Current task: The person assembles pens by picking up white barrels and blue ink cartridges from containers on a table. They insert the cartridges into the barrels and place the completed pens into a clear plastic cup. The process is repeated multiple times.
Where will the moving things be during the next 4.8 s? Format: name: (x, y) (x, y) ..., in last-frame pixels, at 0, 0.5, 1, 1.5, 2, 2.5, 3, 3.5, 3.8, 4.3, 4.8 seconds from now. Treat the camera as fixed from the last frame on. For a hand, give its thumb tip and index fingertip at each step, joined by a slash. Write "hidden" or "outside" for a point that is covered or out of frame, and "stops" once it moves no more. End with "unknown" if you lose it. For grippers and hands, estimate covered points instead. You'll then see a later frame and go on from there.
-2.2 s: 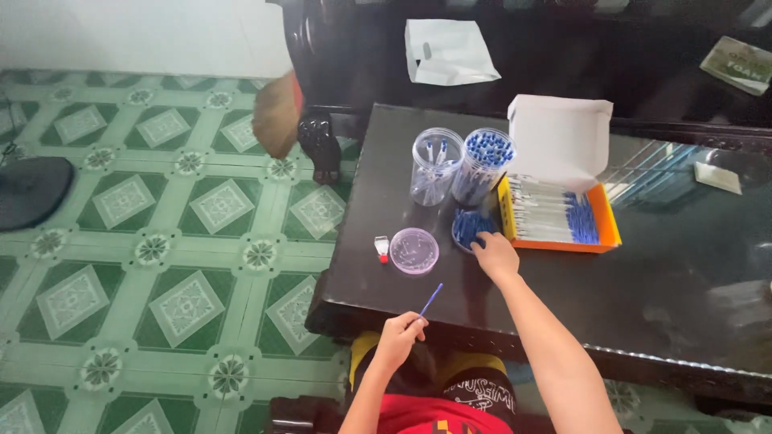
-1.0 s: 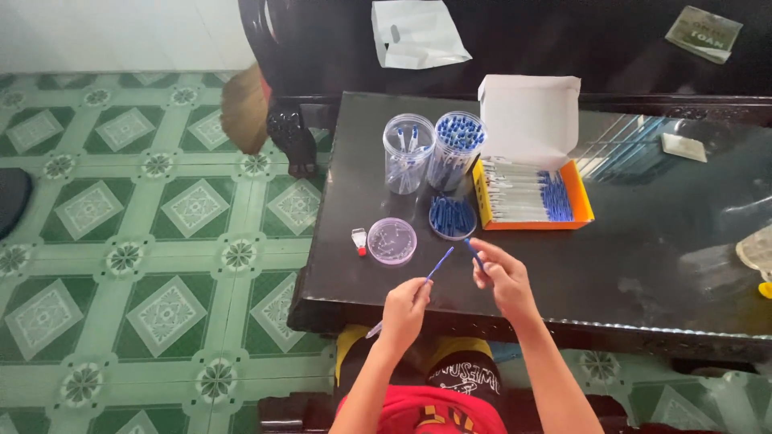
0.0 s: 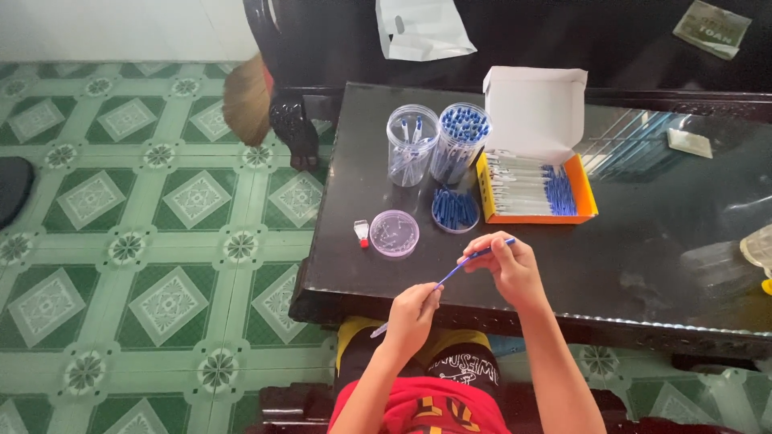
clear white pen barrel: (402, 312) (396, 314) (405, 317) (415, 323) (410, 307) (405, 291) (436, 296) (479, 117) (439, 134) hidden hidden
blue ink cartridge: (449, 276) (444, 279) (445, 285) (440, 289) hidden hidden hidden hidden hidden hidden hidden
short blue pen plunger: (491, 250) (483, 249) (484, 253) (460, 260) hidden hidden hidden hidden hidden hidden hidden
left hand: (436, 293)/(442, 294) (433, 293)/(438, 298) (437, 297)/(440, 312) (435, 304)/(445, 309) (402, 273)/(411, 283) (388, 254)/(387, 257) (436, 258)/(439, 263) (413, 306)/(419, 307) (381, 307)/(388, 307) (378, 314)/(385, 316) (375, 318)/(381, 322)
right hand: (494, 240)/(474, 251) (490, 235)/(470, 252) (491, 236)/(471, 256) (451, 252)/(443, 257) (409, 292)/(404, 266) (419, 327)/(412, 323) (431, 292)/(432, 293) (483, 117)/(490, 115) (447, 133)/(454, 131) (517, 208)/(523, 203) (509, 208)/(519, 187)

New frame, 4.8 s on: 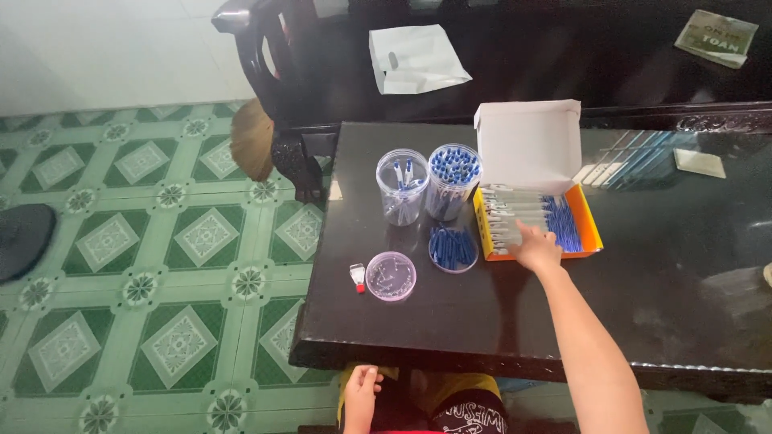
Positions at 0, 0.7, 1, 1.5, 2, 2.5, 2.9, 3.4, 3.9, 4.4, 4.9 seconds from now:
clear white pen barrel: hidden hidden (515, 213) (524, 243) (481, 402) (494, 412) (485, 398) (478, 391) (470, 388) (454, 398) (451, 401)
left hand: (373, 365)/(380, 368) (373, 369)/(379, 370) (376, 370)/(380, 371) (388, 365)/(390, 366) (386, 280)/(384, 273) (385, 277)/(386, 266) (377, 276)/(382, 279) (391, 263)/(387, 265) (380, 267)/(377, 275) (380, 274)/(378, 290) (378, 280)/(377, 278)
right hand: (508, 243)/(517, 220) (514, 218)/(501, 204) (504, 219)/(503, 213) (517, 232)/(514, 230) (475, 396)/(474, 391) (494, 400)/(485, 389) (487, 397)/(481, 387) (476, 387)/(470, 375) (469, 385)/(460, 377) (452, 391)/(442, 390) (446, 393)/(441, 401)

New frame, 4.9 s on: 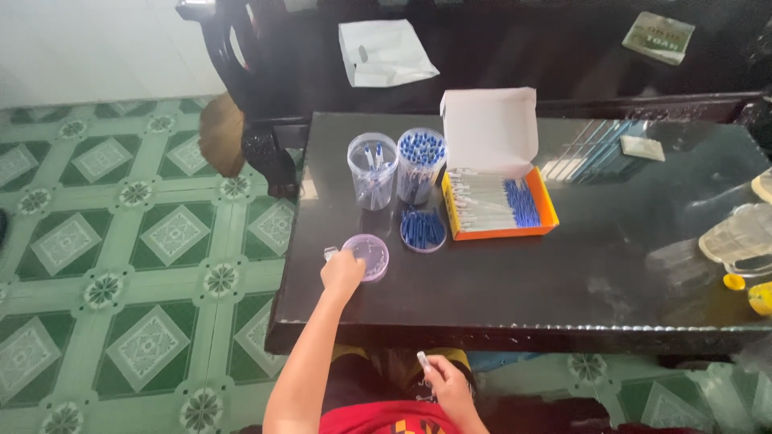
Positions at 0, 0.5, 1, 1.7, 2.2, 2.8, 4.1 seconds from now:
clear white pen barrel: (428, 369) (434, 376) (445, 355) (437, 305) (439, 302) (440, 303) (410, 304)
left hand: (356, 260)/(354, 260) (352, 263)/(353, 267) (346, 257)/(352, 256) (356, 255)/(350, 252) (360, 260)/(357, 254) (364, 261)/(363, 260) (391, 296)/(396, 293)
right hand: (423, 362)/(419, 370) (431, 369)/(424, 374) (443, 347)/(438, 327) (427, 274)/(421, 270) (430, 270)/(425, 270) (430, 271)/(426, 270) (409, 298)/(397, 289)

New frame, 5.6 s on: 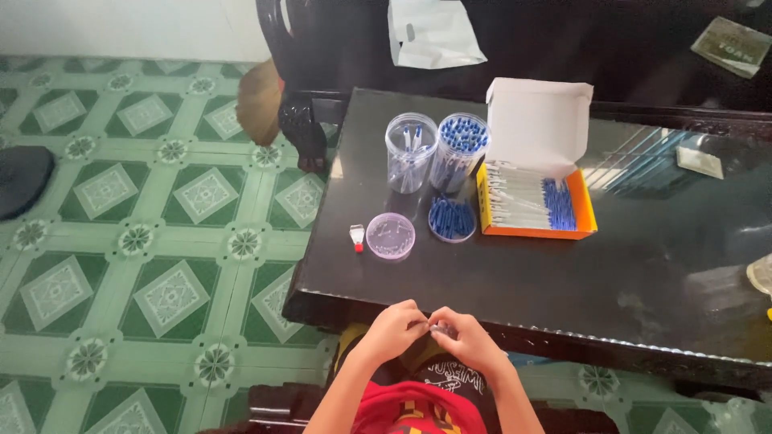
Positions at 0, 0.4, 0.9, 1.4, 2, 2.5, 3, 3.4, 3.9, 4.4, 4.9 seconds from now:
clear white pen barrel: (440, 329) (437, 321) (432, 312) (425, 332) (426, 321) (431, 336) (450, 351) (438, 345) (442, 340) (430, 325) (423, 320)
blue ink cartridge: hidden hidden hidden hidden (580, 194) (510, 327) (510, 336) (484, 323) (473, 323) (454, 304) (446, 298)
left hand: (424, 324)/(422, 335) (443, 303)/(449, 307) (430, 298)/(438, 302) (439, 299)/(435, 309) (425, 297)/(441, 297) (469, 333)/(476, 332) (472, 344)/(487, 351) (467, 337)/(477, 336) (469, 336)/(471, 327) (449, 316)/(456, 313) (440, 311)/(449, 309)
right hand: (434, 334)/(431, 331) (441, 310)/(449, 307) (431, 319)/(432, 299) (562, 216)/(566, 224) (584, 205)/(587, 213) (551, 321)/(549, 321) (551, 326)/(548, 328) (501, 315)/(497, 315) (481, 316)/(480, 308) (456, 217)/(455, 215) (450, 218)/(452, 221)

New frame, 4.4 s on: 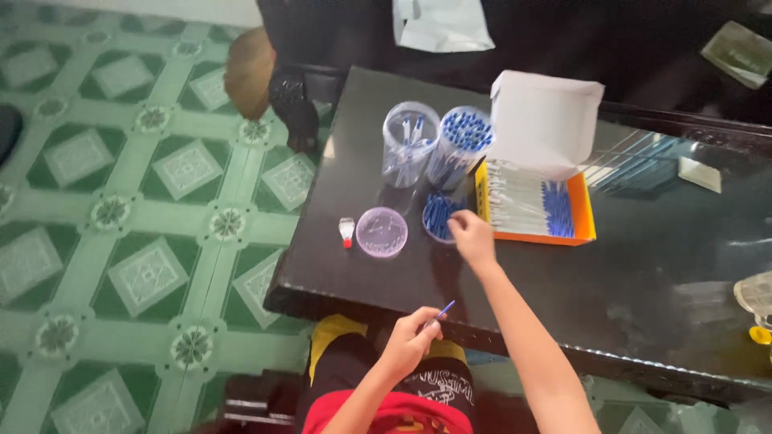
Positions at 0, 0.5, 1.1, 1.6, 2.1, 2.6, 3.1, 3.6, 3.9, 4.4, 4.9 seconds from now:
clear white pen barrel: (416, 333) (409, 327) (410, 327) (420, 345) (434, 346) (428, 345) (458, 335) (463, 329) (482, 252) (424, 146) hidden
blue ink cartridge: (443, 312) (435, 307) (465, 307) (484, 333) (489, 332) (482, 331) hidden hidden hidden hidden hidden
short blue pen plunger: hidden hidden (533, 320) (545, 323) (532, 320) (531, 319) (483, 316) (467, 322) hidden hidden hidden
left hand: (437, 325)/(444, 322) (428, 320)/(437, 318) (447, 323)/(457, 313) (464, 342)/(476, 336) (475, 343)/(488, 337) (470, 342)/(484, 333) (474, 331)/(466, 326) (471, 328)/(469, 302) (418, 267)/(430, 259) (392, 287)/(398, 288) (389, 286)/(398, 290)
right hand: (450, 220)/(449, 217) (443, 219)/(445, 222) (551, 366)/(536, 319) (567, 328)/(543, 310) (550, 320)/(529, 307) (550, 319)/(527, 306) (477, 323)/(505, 300) (468, 329)/(473, 329) (509, 237)/(517, 239) (446, 135)/(446, 123) (503, 219)/(508, 204)

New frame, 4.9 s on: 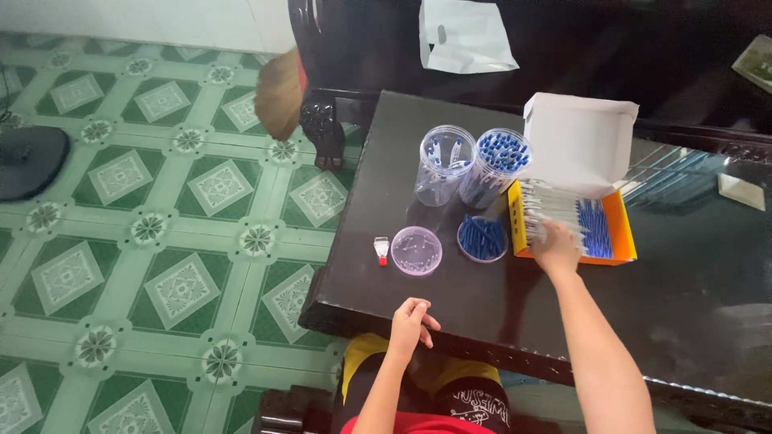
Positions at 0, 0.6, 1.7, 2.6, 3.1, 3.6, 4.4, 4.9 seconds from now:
clear white pen barrel: hidden hidden (545, 238) (477, 321) (487, 314) (458, 335) (471, 340) (485, 340)
blue ink cartridge: hidden hidden hidden hidden hidden hidden (633, 227) (554, 289)
left hand: (423, 304)/(432, 307) (414, 273)/(410, 251) (409, 261)/(416, 248) (466, 292)/(468, 282) (483, 302)/(490, 294) (461, 297)/(466, 287) (477, 306)/(488, 302) (503, 315)/(516, 306)
right hand: (536, 237)/(541, 221) (537, 245)/(541, 216) (542, 241)/(536, 227) (476, 320)/(469, 305) (481, 313)/(478, 303) (616, 237)/(617, 228) (624, 226)/(619, 233) (533, 289)/(520, 301)

